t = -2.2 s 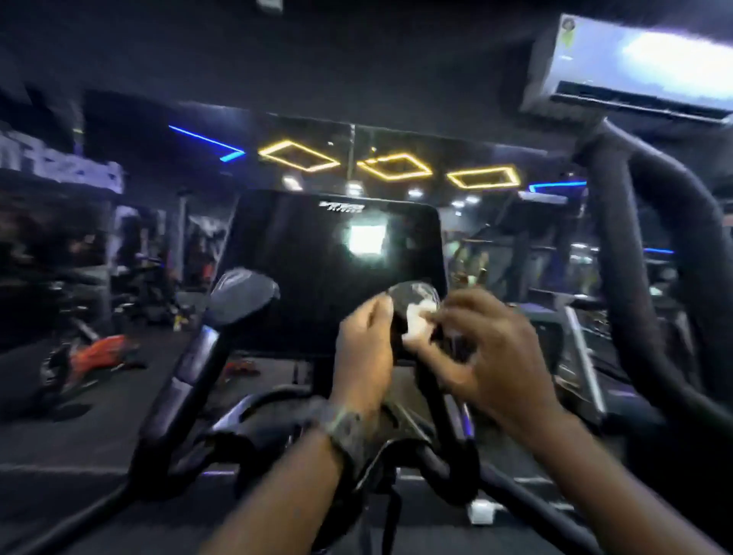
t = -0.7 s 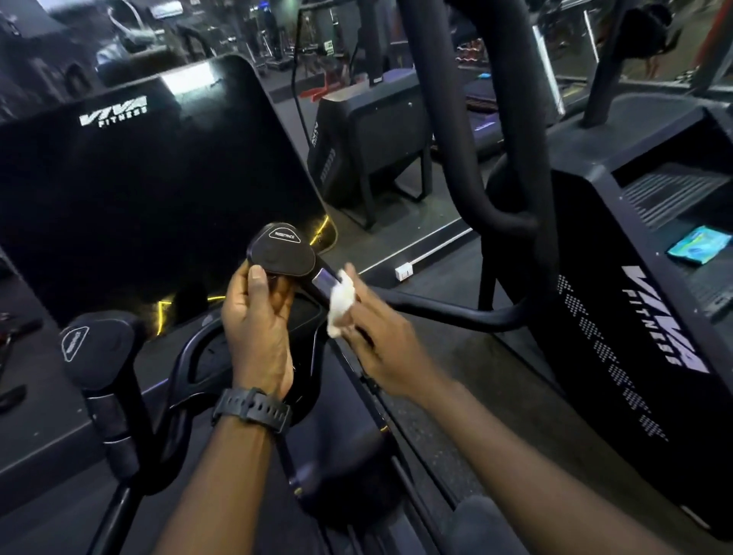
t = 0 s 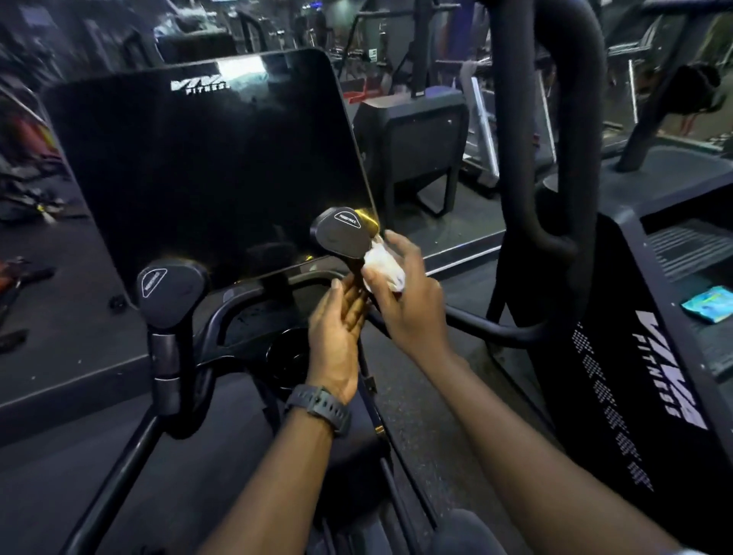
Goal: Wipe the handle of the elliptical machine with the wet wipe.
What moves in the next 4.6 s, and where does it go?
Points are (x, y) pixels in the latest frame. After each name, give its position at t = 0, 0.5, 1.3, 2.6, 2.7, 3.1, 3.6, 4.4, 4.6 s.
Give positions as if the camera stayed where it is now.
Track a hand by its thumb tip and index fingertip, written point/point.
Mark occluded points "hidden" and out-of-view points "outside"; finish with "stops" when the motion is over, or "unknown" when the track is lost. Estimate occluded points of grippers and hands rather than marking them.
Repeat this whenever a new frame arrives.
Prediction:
white wet wipe: (384, 266) (362, 275) (402, 325) (385, 336) (386, 336) (400, 339) (396, 325) (363, 309) (356, 305)
left hand: (340, 283)/(362, 274) (341, 284)/(364, 277) (342, 302)/(382, 302) (371, 308)/(400, 319) (374, 312)/(404, 320) (363, 317)/(393, 325) (333, 368)/(332, 366) (329, 382)/(328, 352) (319, 388)/(329, 357)
right hand: (373, 268)/(385, 237) (359, 264)/(376, 229) (382, 325)/(406, 292) (377, 333)/(380, 317) (377, 333)/(380, 317) (379, 333)/(384, 325) (388, 331)/(409, 295) (366, 317)/(374, 287) (360, 325)/(355, 302)

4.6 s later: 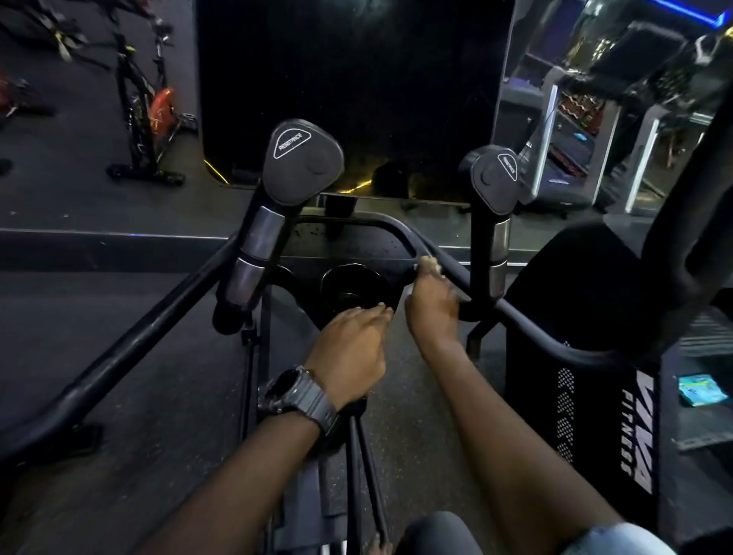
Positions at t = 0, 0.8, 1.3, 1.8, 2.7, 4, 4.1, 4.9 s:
white wet wipe: (425, 264) (414, 260) (386, 257) (390, 264) (382, 235) (363, 235) (395, 223) (326, 231)
left hand: (376, 333)/(390, 306) (365, 307)/(350, 272) (362, 309)/(348, 276) (364, 303)/(350, 263) (356, 316)/(332, 291) (369, 303)/(346, 260) (370, 303)/(345, 261) (324, 288)/(281, 272)
right hand: (423, 285)/(424, 261) (396, 282)/(401, 253) (386, 264)/(379, 266) (390, 275)/(382, 270) (364, 252)/(366, 238) (359, 255)/(356, 251) (366, 240)/(379, 232) (326, 232)/(324, 240)

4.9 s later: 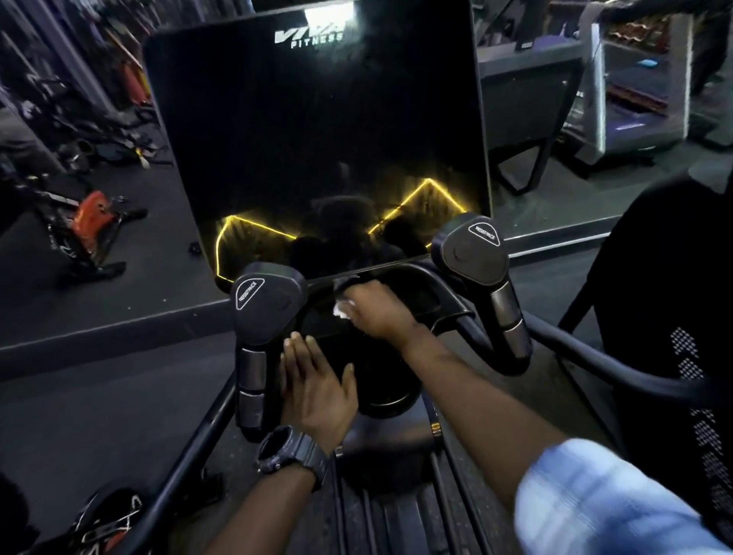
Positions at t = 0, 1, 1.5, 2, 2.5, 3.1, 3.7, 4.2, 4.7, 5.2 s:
white wet wipe: (342, 306) (312, 294) (288, 328) (389, 274) (314, 332) (378, 388) (410, 309) (434, 370) (352, 380) (405, 302)
left hand: (348, 369)/(309, 355) (350, 369)/(301, 357) (349, 368)/(300, 355) (341, 364)/(295, 347) (318, 376)/(283, 335) (327, 392)/(312, 362) (335, 372)/(313, 342) (333, 373)/(312, 342) (326, 372)/(304, 342) (329, 383)/(300, 336)
right hand: (341, 309)/(343, 314) (323, 296)/(321, 295) (304, 342)/(295, 339) (389, 292)/(387, 294) (319, 344)/(305, 326) (421, 423)/(384, 399) (429, 322)/(419, 317) (433, 367)/(427, 360) (351, 418)/(346, 410) (415, 293)/(415, 294)

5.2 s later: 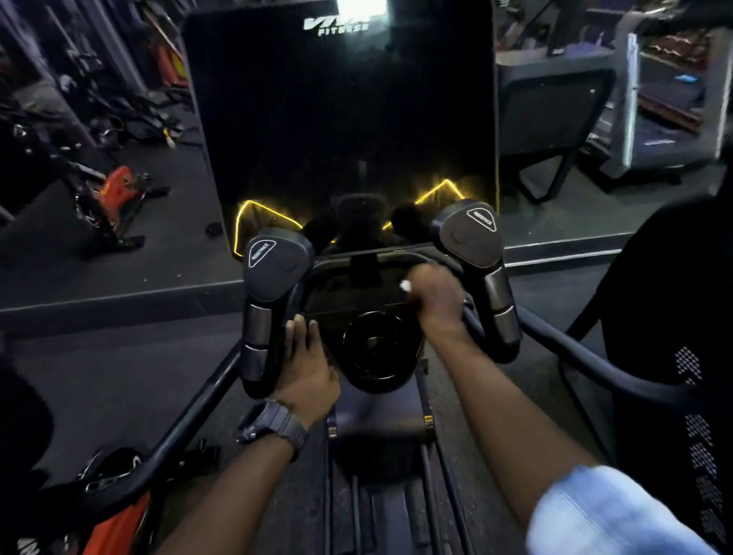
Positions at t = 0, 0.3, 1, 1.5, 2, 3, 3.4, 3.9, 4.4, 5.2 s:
white wet wipe: (407, 286) (328, 309) (355, 296) (263, 256) (252, 308) (255, 374) (253, 395) (265, 388) (278, 381) (270, 306)
left hand: (328, 352)/(305, 307) (326, 374)/(309, 345) (339, 369)/(325, 315) (207, 306)/(242, 291) (184, 320)/(245, 326) (194, 348)/(242, 335) (211, 355)/(245, 336) (236, 379)/(256, 378) (177, 369)/(237, 375) (171, 343)/(237, 331)
right hand: (417, 278)/(417, 280) (342, 302)/(337, 306) (359, 310)/(357, 316) (267, 284)/(255, 274) (245, 342)/(241, 341) (252, 376)/(282, 338) (245, 399)/(248, 372) (280, 362)/(273, 350) (276, 389)/(263, 388) (280, 262)/(227, 293)

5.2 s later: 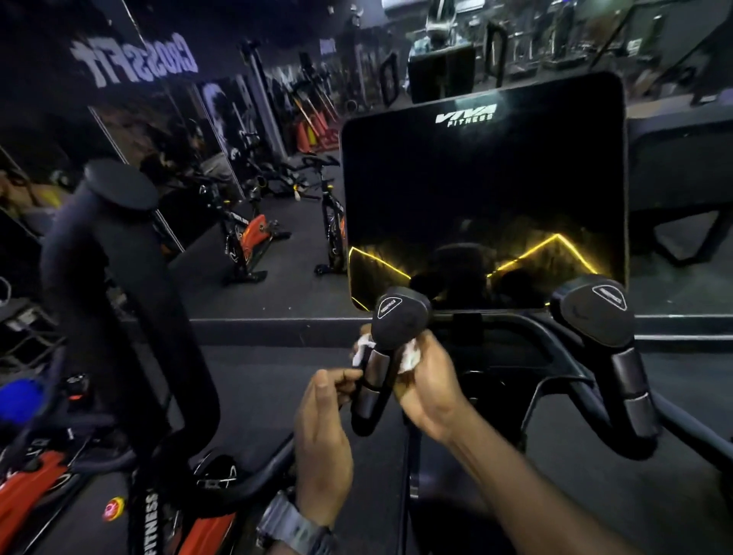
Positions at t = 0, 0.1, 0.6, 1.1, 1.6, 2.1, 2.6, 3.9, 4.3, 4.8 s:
white wet wipe: (389, 354) (414, 296) (409, 306) (394, 305) (382, 328) (344, 177) (341, 251) (358, 246) (378, 295) (343, 201)
left hand: (316, 373)/(359, 371) (317, 374)/(361, 371) (319, 367)/(366, 365) (348, 330)/(380, 312) (351, 330)/(382, 318) (387, 288)/(400, 276) (387, 288)/(397, 273) (361, 260)/(379, 259) (307, 164)/(345, 193) (297, 123)/(349, 160)
right hand: (401, 316)/(356, 337) (427, 275)/(376, 288) (410, 318)/(400, 280) (414, 325)/(400, 276) (405, 338)/(376, 321) (361, 193)/(341, 185) (353, 245)/(353, 245) (372, 237)/(367, 235) (407, 296)/(410, 292) (360, 207)/(363, 208)

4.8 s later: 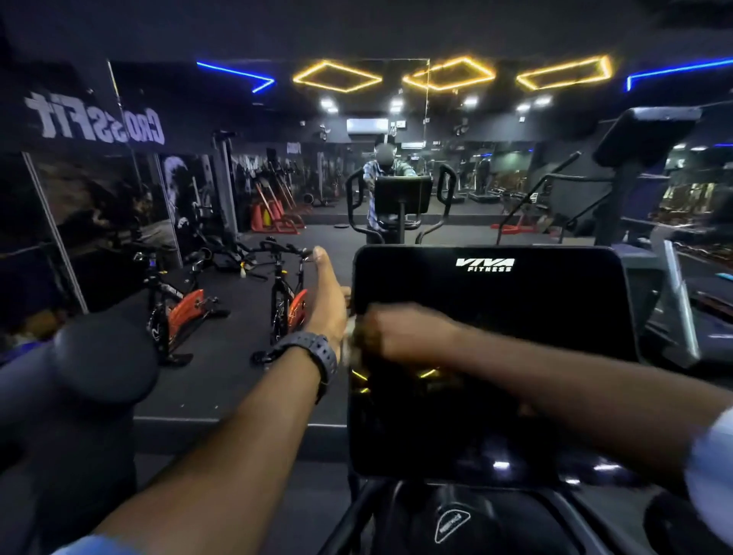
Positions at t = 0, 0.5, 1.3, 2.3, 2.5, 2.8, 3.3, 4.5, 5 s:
white wet wipe: (354, 334) (440, 228) (438, 235) (609, 248) (552, 257) (530, 254) (422, 350) (500, 480) (620, 470)
left hand: (322, 250)/(371, 294) (327, 248)/(359, 289) (359, 235)/(364, 253) (455, 261)/(442, 259) (471, 260)/(458, 261) (433, 259)/(431, 254) (397, 276)/(379, 247) (459, 470)/(455, 426) (487, 510)/(491, 497)
right hand: (376, 345)/(374, 343) (457, 247)/(438, 236) (454, 256)/(441, 244) (618, 271)/(607, 261) (564, 287)/(552, 264) (536, 275)/(522, 258) (444, 371)/(431, 368) (512, 473)/(499, 469) (643, 495)/(632, 481)

